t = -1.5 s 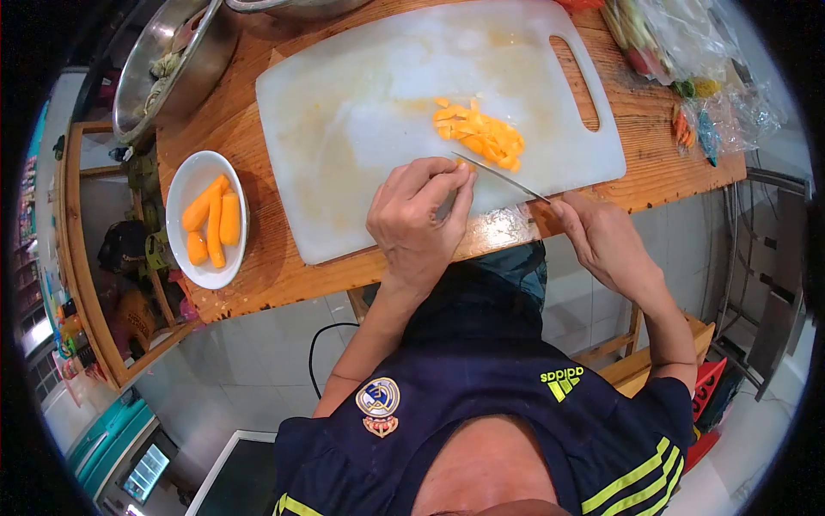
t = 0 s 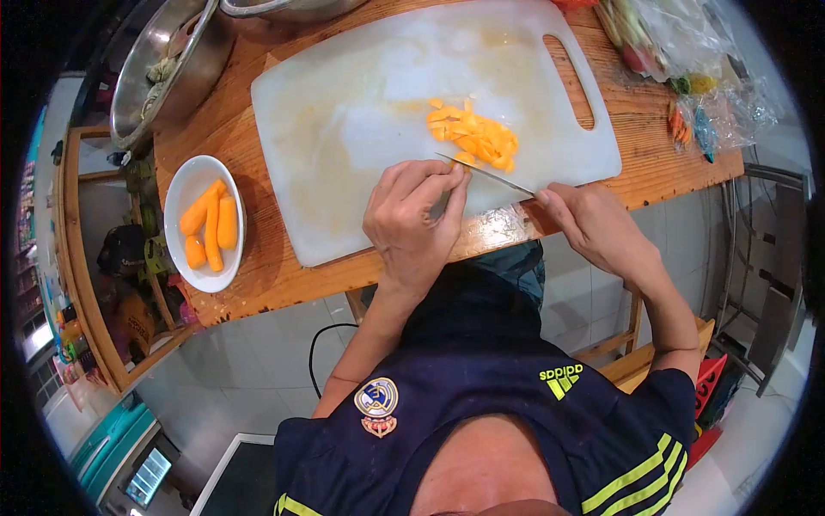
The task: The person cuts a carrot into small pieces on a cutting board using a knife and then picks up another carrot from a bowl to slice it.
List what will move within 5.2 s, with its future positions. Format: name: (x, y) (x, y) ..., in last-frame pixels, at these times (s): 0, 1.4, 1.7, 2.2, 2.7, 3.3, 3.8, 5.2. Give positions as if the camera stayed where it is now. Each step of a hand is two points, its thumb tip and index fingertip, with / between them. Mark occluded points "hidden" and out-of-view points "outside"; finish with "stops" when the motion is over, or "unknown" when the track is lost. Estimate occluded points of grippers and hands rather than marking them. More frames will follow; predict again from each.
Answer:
right hand: (541, 195)/(551, 211) (549, 195)/(563, 215) (550, 197)/(565, 214) (535, 193)/(551, 215) (546, 199)/(552, 216) (541, 191)/(553, 211) (541, 194)/(548, 214) (546, 216)/(541, 231)

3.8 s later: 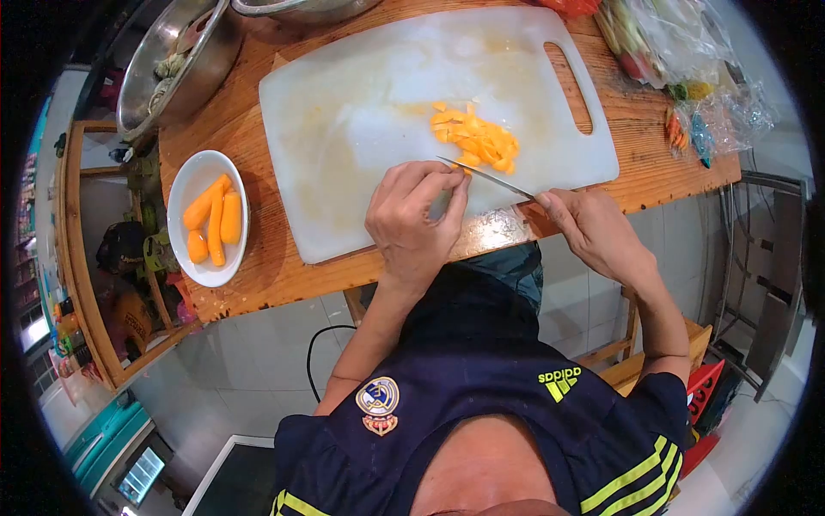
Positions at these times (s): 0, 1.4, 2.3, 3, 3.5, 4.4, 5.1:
kitchen knife: (507, 186) (516, 197) (504, 193) (508, 193) (504, 189) (527, 192) (526, 166)
right hand: (541, 195)/(547, 215) (545, 217)/(540, 232) (531, 211)/(536, 236) (536, 210)/(533, 226) (533, 210)/(529, 216) (555, 211)/(557, 233) (555, 175)/(570, 206)

